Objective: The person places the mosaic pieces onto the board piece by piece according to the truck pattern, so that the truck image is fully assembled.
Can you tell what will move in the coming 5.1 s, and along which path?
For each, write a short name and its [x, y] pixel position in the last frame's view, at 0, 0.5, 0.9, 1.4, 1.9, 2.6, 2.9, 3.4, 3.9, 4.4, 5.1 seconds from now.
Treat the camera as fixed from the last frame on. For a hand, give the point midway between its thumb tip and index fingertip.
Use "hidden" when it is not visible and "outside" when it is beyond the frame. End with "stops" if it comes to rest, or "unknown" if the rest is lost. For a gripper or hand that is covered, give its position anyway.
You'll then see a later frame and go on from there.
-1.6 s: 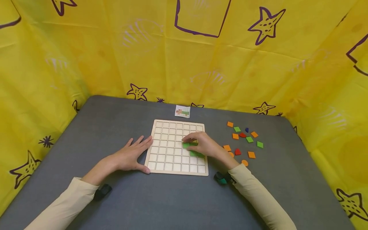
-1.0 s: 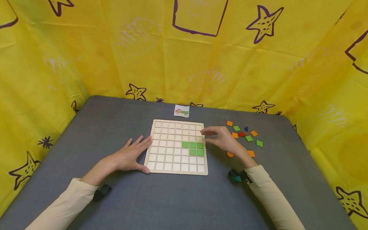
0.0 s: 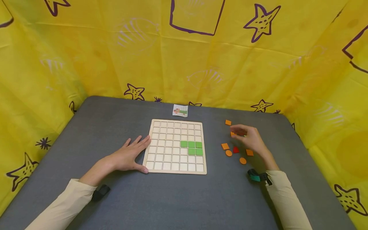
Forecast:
green square tile: hidden hidden hidden [258, 141] [258, 140] [251, 139] [243, 137] [232, 135] [223, 136] [216, 135] [199, 136]
right hand: [230, 133] [244, 135] [253, 138] [258, 141] [258, 141] [250, 139] [243, 137] [232, 137] [223, 138] [216, 136] [197, 137]

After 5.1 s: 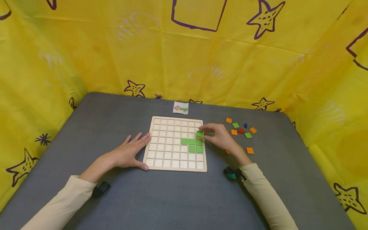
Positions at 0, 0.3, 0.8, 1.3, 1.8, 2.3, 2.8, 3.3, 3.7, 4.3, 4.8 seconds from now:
green square tile: [200, 134] [192, 136] [183, 137] [177, 140] stops
right hand: [198, 135] [190, 136] [181, 138] [174, 141] [175, 141] [189, 134] [213, 127] [231, 126] [243, 127] [247, 133] [248, 136]

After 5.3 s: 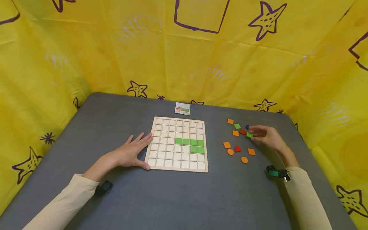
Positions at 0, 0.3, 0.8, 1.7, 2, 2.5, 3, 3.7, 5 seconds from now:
green square tile: [250, 135] [245, 133] [236, 133] [220, 136] [215, 137] [207, 139] [199, 142] [188, 145] [185, 149]
right hand: [249, 134] [245, 133] [235, 133] [220, 137] [215, 138] [207, 141] [197, 144] [185, 147] [194, 140]

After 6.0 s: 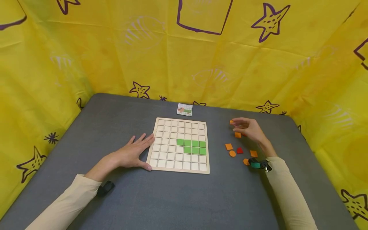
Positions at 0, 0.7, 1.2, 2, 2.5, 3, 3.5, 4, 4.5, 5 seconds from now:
green square tile: hidden [239, 128] [241, 128] [237, 130] [230, 132] [221, 134] [210, 135] [195, 138] [187, 142] [181, 148]
right hand: [231, 126] [238, 127] [240, 127] [236, 130] [228, 132] [219, 135] [208, 136] [193, 140] [183, 144] [176, 149]

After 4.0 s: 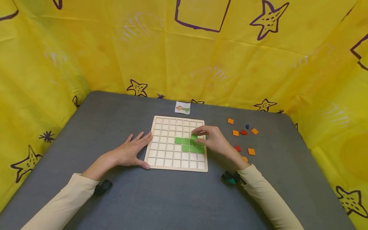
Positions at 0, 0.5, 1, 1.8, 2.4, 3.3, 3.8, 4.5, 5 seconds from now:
green square tile: [194, 137] [185, 141] [179, 147] stops
orange square tile: [227, 145] [227, 145] [227, 145] [227, 145] [227, 145] [227, 145] [227, 145] [225, 140] [217, 137]
right hand: [192, 138] [182, 142] [174, 148] [178, 145] [195, 141] [223, 139] [227, 144] [224, 141] [215, 138]

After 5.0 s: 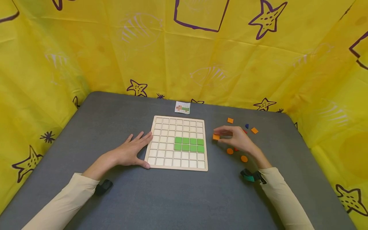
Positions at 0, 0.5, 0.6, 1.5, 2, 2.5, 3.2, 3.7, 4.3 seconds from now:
orange square tile: [216, 137] [204, 135] [202, 135] [181, 135] [172, 137] stops
right hand: [215, 138] [202, 136] [201, 136] [178, 136] [168, 138] [167, 140] [176, 136] [198, 132] [222, 136]

